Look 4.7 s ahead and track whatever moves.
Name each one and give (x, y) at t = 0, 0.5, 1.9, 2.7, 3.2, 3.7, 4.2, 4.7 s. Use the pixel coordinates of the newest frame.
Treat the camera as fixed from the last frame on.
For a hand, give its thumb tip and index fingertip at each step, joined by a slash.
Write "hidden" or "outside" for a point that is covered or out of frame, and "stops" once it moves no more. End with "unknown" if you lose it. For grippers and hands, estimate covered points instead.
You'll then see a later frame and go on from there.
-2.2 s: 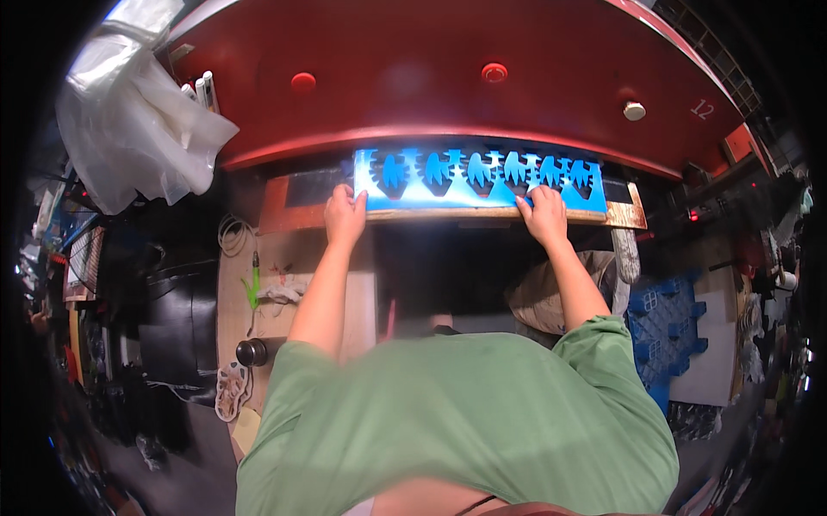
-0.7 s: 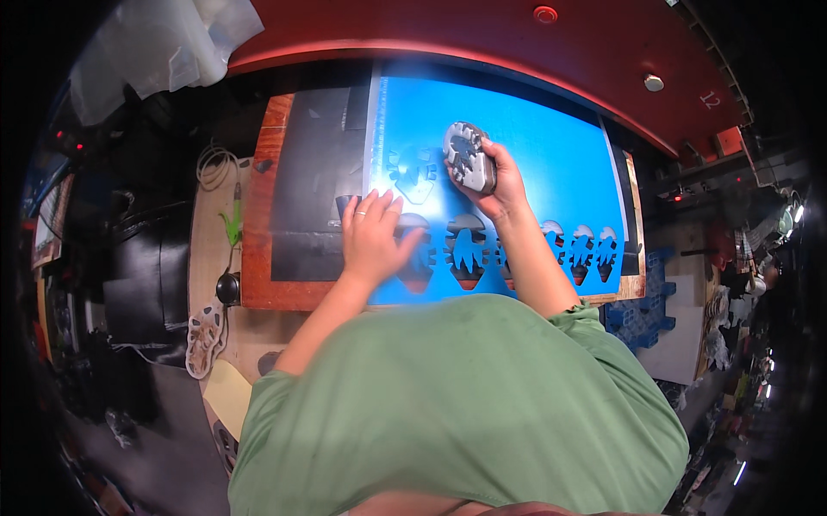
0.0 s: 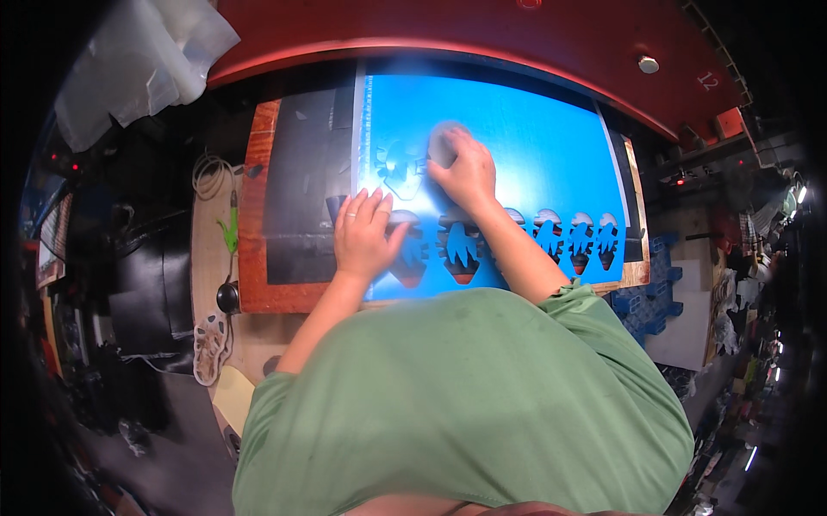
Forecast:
grey oval cutting die: (445, 147) (450, 147) hidden hidden (466, 123) (494, 130) (526, 136) (527, 141)
blue plastic sheet with cutouts: (491, 181) (491, 181) (508, 158) (515, 144) (522, 168) stops
wooden sliding board with black mat: (302, 200) (302, 200) (300, 180) (320, 164) (344, 171) (360, 157) stops
left hand: (402, 225)/(390, 199) (403, 224)/(390, 197) (359, 176)/(348, 180) (372, 165)/(357, 162) (429, 192)/(416, 173) (460, 226)/(455, 188) (459, 218)/(452, 181) (420, 231)/(407, 193)
right hand: (432, 164)/(445, 135) (436, 162)/(448, 139) (629, 115)/(628, 118) (532, 181)/(546, 176) (497, 143)/(513, 126) (484, 136)/(497, 112) (514, 144)/(527, 123) (524, 188)/(543, 159)

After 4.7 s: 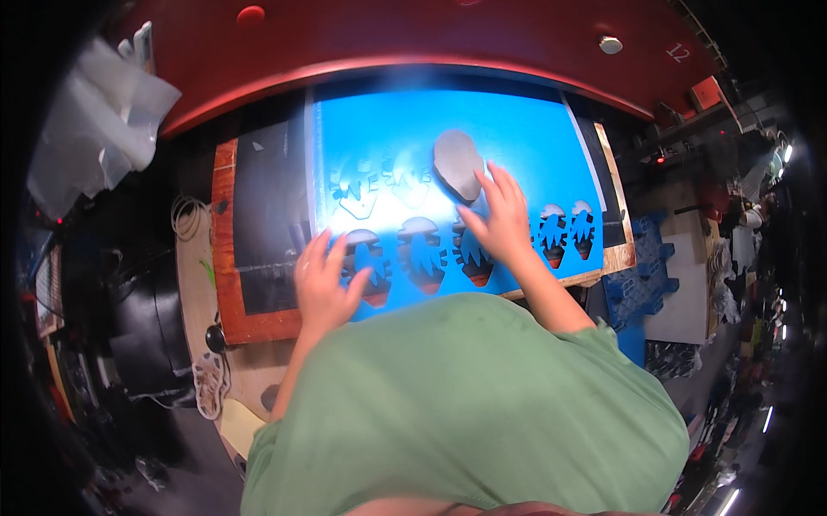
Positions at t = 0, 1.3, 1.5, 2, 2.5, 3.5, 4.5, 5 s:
grey oval cutting die: (457, 164) hidden hidden (435, 121) (435, 156) (493, 155) (487, 150) (453, 121)
blue plastic sheet with cutouts: (452, 193) (437, 161) (438, 159) (449, 181) (449, 193) (449, 193) (449, 193) (429, 193)
wooden sliding board with black mat: (266, 226) (233, 224) (232, 222) (248, 229) (255, 222) (255, 222) (255, 222) (210, 270)
left hand: (365, 274)/(344, 241) (289, 200)/(278, 201) (290, 199)/(278, 199) (305, 226)/(292, 225) (396, 229)/(384, 202) (428, 234)/(416, 189) (391, 234)/(380, 195) (287, 263)/(268, 259)
right hand: (464, 212)/(478, 178) (459, 177)/(470, 171) (458, 180)/(471, 176) (478, 216)/(491, 209) (429, 175)/(447, 146) (483, 169)/(492, 143) (482, 185)/(501, 158) (498, 174)/(520, 157)

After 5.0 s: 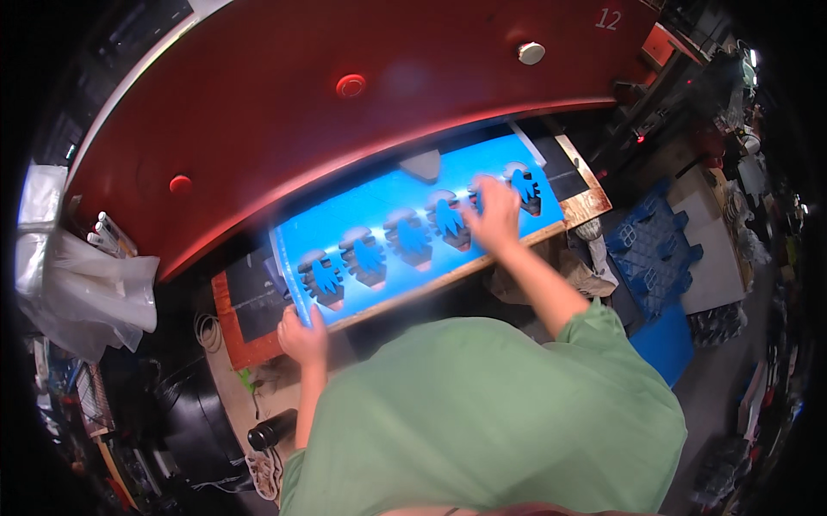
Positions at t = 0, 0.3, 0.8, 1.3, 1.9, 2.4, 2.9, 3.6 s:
grey oval cutting die: (421, 164) hidden hidden hidden (440, 177) (501, 166) (481, 169) (472, 154)
blue plastic sheet with cutouts: (416, 226) (417, 216) (422, 221) (428, 232) (432, 234) (437, 231) (437, 231) (432, 215)
wooden sliding board with black mat: (251, 301) (259, 293) (278, 293) (280, 308) (277, 282) (277, 279) (277, 279) (274, 272)
left hand: (314, 307)/(298, 306) (310, 277)/(296, 280) (316, 279)/(302, 283) (318, 292)/(304, 299) (362, 316)/(339, 288) (366, 316)/(344, 287) (363, 312)/(341, 284) (328, 300)/(305, 294)
right hand: (469, 196)/(483, 176) (510, 76)/(514, 80) (459, 228)/(469, 215) (470, 233)/(480, 218) (432, 194)/(441, 163) (499, 152)/(495, 146) (476, 184)/(483, 161) (487, 241)/(498, 219)

